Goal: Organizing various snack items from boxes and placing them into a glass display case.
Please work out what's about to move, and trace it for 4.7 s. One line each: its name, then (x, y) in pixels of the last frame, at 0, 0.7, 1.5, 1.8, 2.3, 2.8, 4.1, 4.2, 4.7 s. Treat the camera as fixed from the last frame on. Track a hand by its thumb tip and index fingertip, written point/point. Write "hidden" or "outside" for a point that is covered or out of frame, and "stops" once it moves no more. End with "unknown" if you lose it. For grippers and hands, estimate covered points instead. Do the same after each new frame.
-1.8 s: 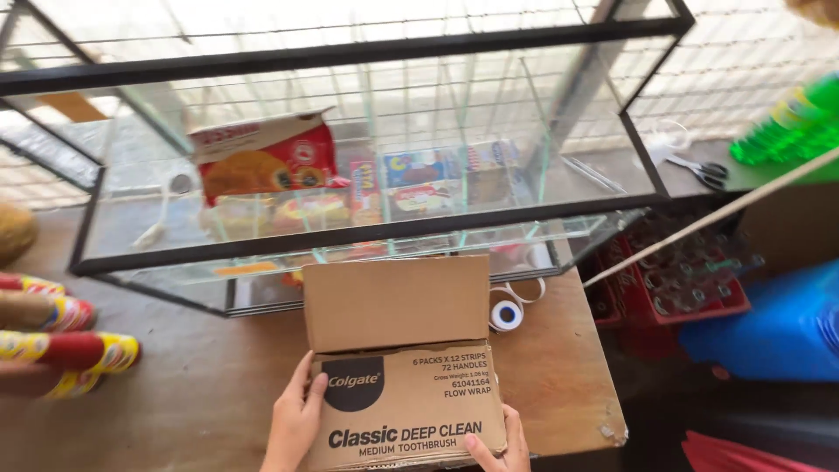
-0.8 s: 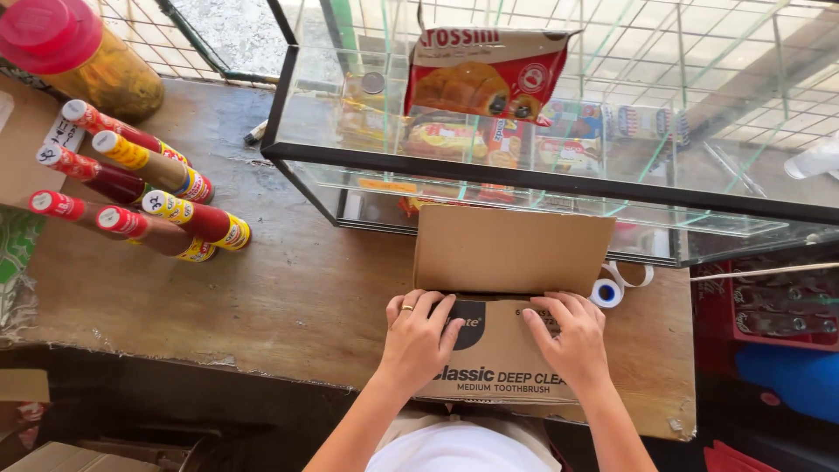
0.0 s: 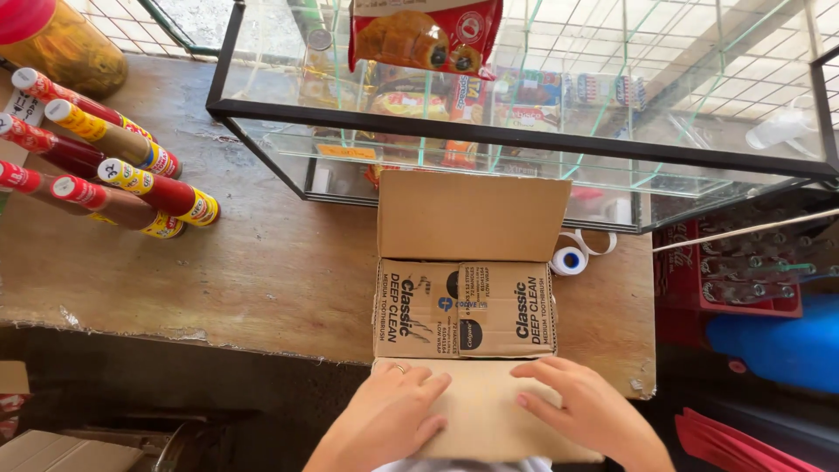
Colgate cardboard box of candies: (465, 312) (465, 317) (467, 317) (466, 316) (458, 319) (450, 331) (451, 321) stops
left hand: (444, 421)/(445, 383) (436, 404)/(454, 351) (491, 377)/(479, 356) (363, 361)/(356, 356) (418, 400)/(403, 349) (396, 389)/(376, 374) (398, 378)/(377, 355) (399, 378)/(374, 348) (428, 317)/(424, 297)
right hand: (521, 398)/(516, 373) (455, 350)/(465, 341) (614, 351)/(633, 337) (603, 343)/(627, 334) (596, 334)/(609, 334) (573, 347)/(588, 344) (491, 279)/(503, 257) stops

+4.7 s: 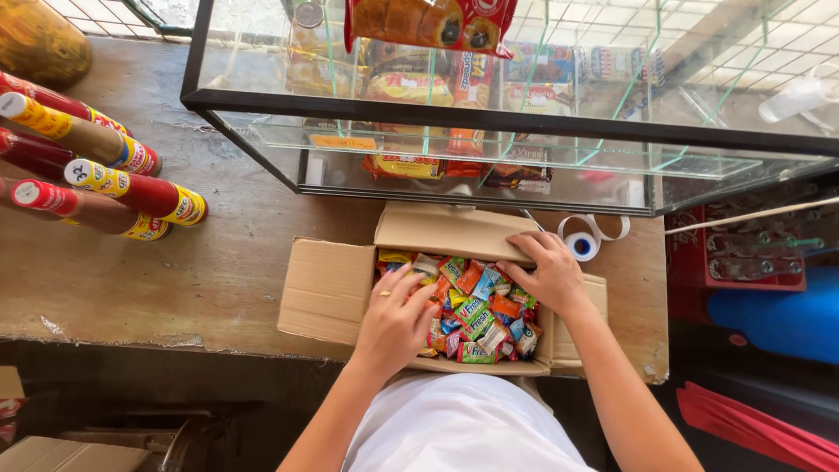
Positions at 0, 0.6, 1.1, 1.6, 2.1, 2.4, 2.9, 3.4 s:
bunch of orange candies: hidden (500, 305) (498, 292) (462, 276) (437, 290) (429, 287) (437, 283) (465, 295)
left hand: (434, 305)/(429, 284) (468, 294)/(472, 274) (445, 292)/(449, 275) (395, 292)/(398, 280) (383, 312)/(385, 292) (379, 301)/(372, 289) (390, 295)/(380, 286) (417, 306)/(413, 298)
right hand: (502, 262)/(513, 237) (505, 316)/(499, 299) (501, 296)/(494, 279) (450, 285)/(445, 272) (430, 298)/(430, 279) (417, 300)/(419, 284) (422, 299)/(432, 292) (445, 288)/(446, 279)

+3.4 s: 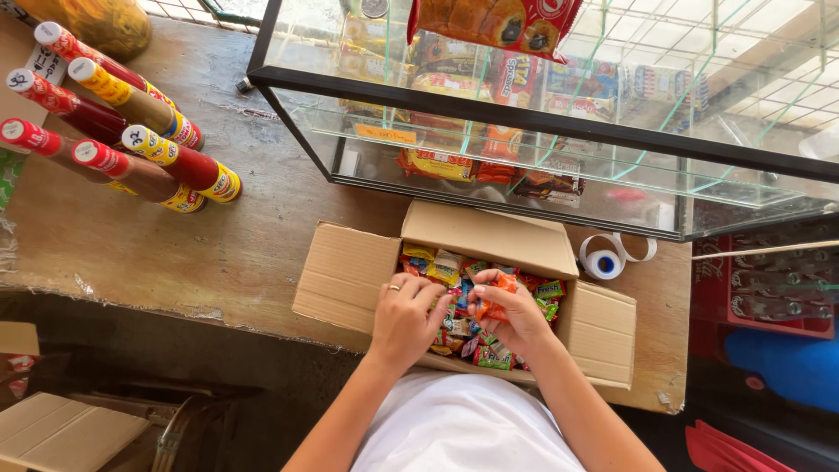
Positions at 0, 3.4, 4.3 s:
red Crossini pastry packet: (493, 20) (476, 19) (410, 269)
bunch of orange candies: (494, 298) outside outside
right hand: (478, 287)/(479, 278) (511, 57)/outside (466, 286)/(459, 239)

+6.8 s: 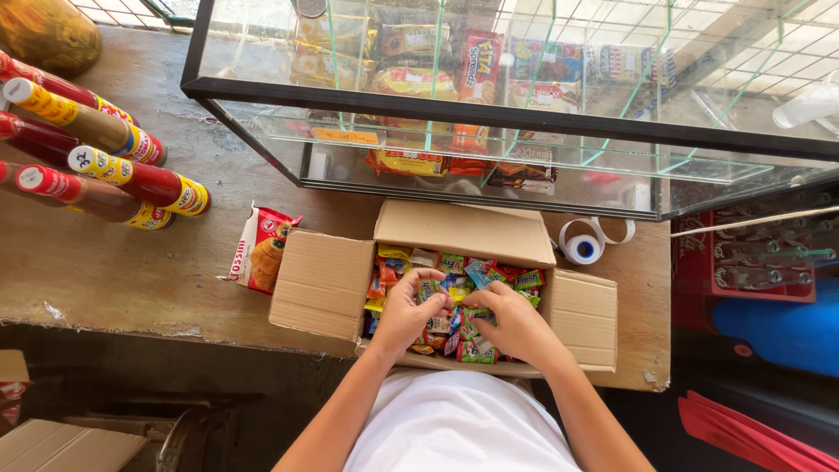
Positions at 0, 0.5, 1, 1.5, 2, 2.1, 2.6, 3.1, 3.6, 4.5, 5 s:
bunch of green V-Fresh candies: (431, 292) (433, 284) (417, 288) (437, 299) (431, 296) (431, 295) (431, 299) (432, 306) (427, 305) (444, 307) (436, 279)
left hand: (443, 295)/(442, 277) (445, 284)/(442, 274) (424, 286)/(427, 277) (437, 287)/(440, 275) (437, 289)/(447, 277) (443, 294)/(451, 279) (437, 293)/(440, 280) (446, 312)/(447, 286) (436, 309)/(433, 287) (447, 307)/(451, 280) (446, 284)/(444, 251)
right hand: (476, 326)/(467, 306) (463, 280)/(460, 271) (464, 273)/(458, 262) (471, 303)/(468, 293) (472, 318)/(476, 309) (477, 311)/(479, 305) (469, 321)/(472, 306) (481, 308)/(483, 301) (460, 338)/(462, 328) (461, 289)/(462, 290) (459, 266)/(452, 248)

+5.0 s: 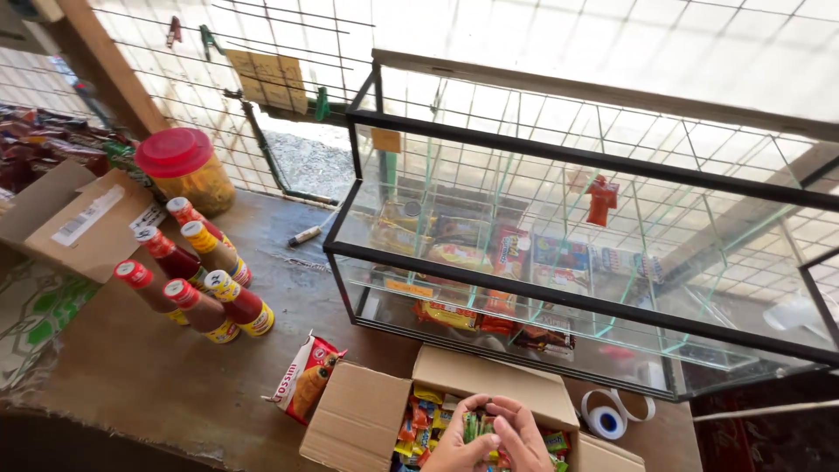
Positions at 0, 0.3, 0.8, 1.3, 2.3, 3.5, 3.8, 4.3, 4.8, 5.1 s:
bunch of green V-Fresh candies: (480, 430) (505, 425) (539, 406) (592, 307) (574, 272) stops
green V-Fresh candy: hidden hidden hidden hidden hidden (522, 447) (541, 419) (583, 333) (574, 288) (574, 288)
left hand: (491, 435)/(489, 402) (515, 450)/(496, 392) (530, 427)/(516, 378) (500, 427)/(491, 402) (492, 427)/(493, 418) (518, 459)/(516, 425) (522, 432)/(528, 424) (569, 463)/(573, 439) (556, 459)/(561, 445) (557, 429)/(565, 423)
right hand: (503, 420)/(496, 401) (525, 397)/(497, 393) (553, 380)/(535, 368) (587, 297)/(594, 279) (588, 353)/(588, 335) (533, 445)/(529, 430) (563, 411)/(560, 400) (603, 350)/(604, 336) (589, 342)/(597, 320) (568, 378)/(566, 368)

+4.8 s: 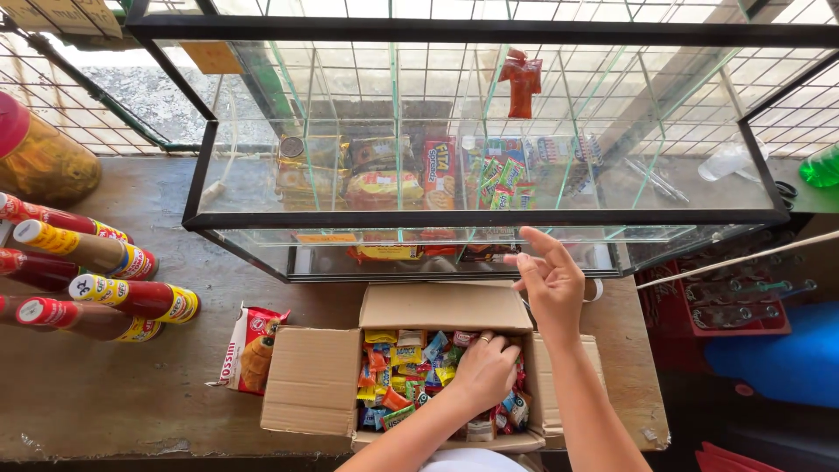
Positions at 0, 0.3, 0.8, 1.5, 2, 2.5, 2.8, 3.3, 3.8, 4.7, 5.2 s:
green V-Fresh candy: hidden (507, 342) (500, 291) (513, 201) stops
yellow wrapped candy: hidden hidden hidden hidden hidden hidden hidden hidden hidden (422, 373) (368, 360)
left hand: (509, 368)/(512, 354) (505, 345)/(511, 337) (483, 333)/(479, 318) (469, 345)/(470, 341) (466, 350)/(470, 345) (472, 352)/(473, 346) (475, 357)/(478, 348) (473, 360)/(477, 351) (407, 363)/(412, 351) (421, 370)/(429, 359) (379, 358)/(380, 349)
right hand: (523, 257)/(528, 231) (508, 295)/(505, 284) (520, 280)/(515, 280) (508, 336)/(505, 327) (512, 344)/(506, 336) (516, 348)/(508, 339) (515, 348)/(507, 340) (510, 347)/(501, 340) (455, 372)/(448, 360) (460, 365)/(454, 357) (421, 355)/(416, 348)

